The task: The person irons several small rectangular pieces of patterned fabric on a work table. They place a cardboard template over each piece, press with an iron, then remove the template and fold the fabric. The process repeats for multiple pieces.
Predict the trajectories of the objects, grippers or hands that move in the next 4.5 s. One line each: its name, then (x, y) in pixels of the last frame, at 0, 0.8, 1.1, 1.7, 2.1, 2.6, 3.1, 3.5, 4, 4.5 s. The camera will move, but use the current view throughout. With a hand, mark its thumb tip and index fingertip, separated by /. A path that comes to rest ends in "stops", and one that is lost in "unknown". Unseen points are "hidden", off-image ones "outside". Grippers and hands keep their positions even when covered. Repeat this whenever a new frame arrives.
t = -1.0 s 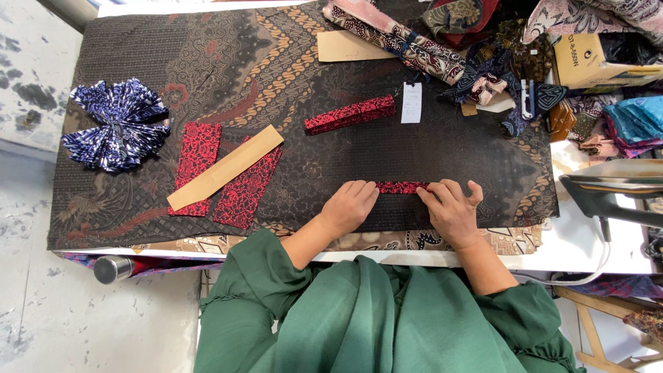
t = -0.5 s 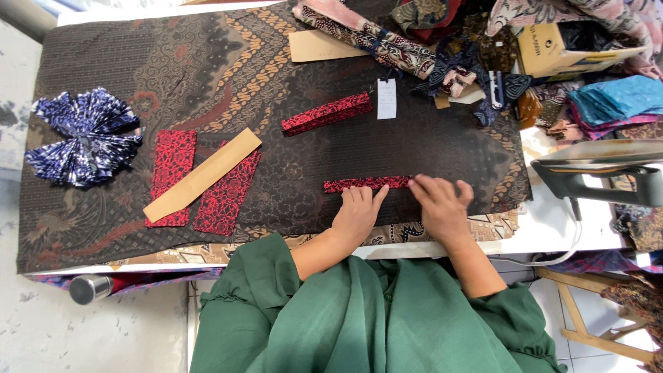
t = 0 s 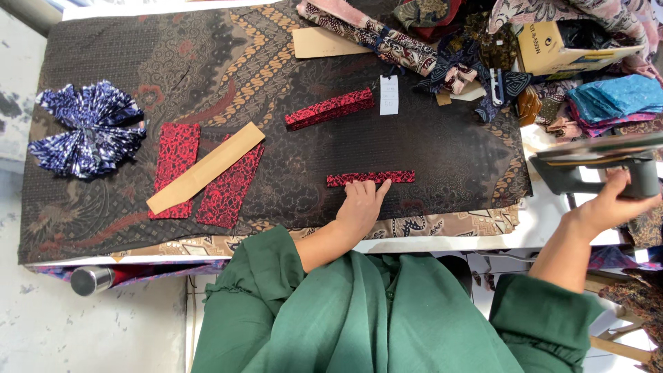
clothes iron: (599, 168) (437, 178) (410, 172) (401, 167) (381, 159) (393, 162) (549, 136) (606, 166) (547, 174) (547, 174)
folded red patterned fabric strip: (371, 177) (363, 180) (342, 182) (340, 182) (347, 181) (357, 179) (367, 178) (373, 176) (370, 173) (327, 104)
left hand: (370, 200)/(387, 178) (339, 212)/(348, 185) (324, 192)/(328, 182) (323, 192)/(327, 180) (323, 198)/(324, 183) (327, 193)/(326, 172) (332, 205)/(332, 179) (331, 194)/(332, 174) (341, 179)/(335, 170) (287, 106)/(281, 96)
right hand: (615, 173)/(650, 172) (402, 184)/(423, 170) (376, 182)/(393, 168) (371, 179)/(388, 167) (348, 174)/(366, 161) (348, 177)/(364, 164) (553, 124)/(563, 132) outside/(655, 176) (384, 178)/(390, 151) (358, 94)/(358, 86)

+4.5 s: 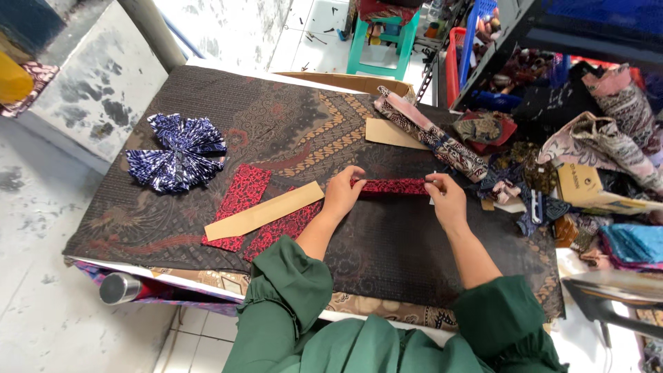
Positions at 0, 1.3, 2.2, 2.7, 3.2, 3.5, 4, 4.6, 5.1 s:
long cardboard template strip: (265, 211) (266, 212) (475, 260) (486, 258) (515, 312) (438, 294) (417, 266) (420, 269) (412, 257)
red patterned fabric rectangle: (282, 228) (282, 228) (286, 227) (294, 229) (442, 275) (446, 272) (427, 279) stops
left hand: (364, 180)/(361, 171) (275, 207)/(266, 200) (276, 227)/(261, 229) (271, 224)/(269, 222) (443, 265)/(450, 252) (433, 256)/(439, 249) (393, 251)/(405, 238) (390, 251)/(398, 242) (391, 257)/(401, 243)
right hand: (426, 186)/(427, 179) (404, 220)/(413, 193) (520, 291)/(533, 282) (533, 298)/(534, 296) (583, 326)/(591, 318) (511, 315)/(509, 306) (451, 286)/(458, 264) (462, 268)/(463, 256) (458, 275)/(461, 262)

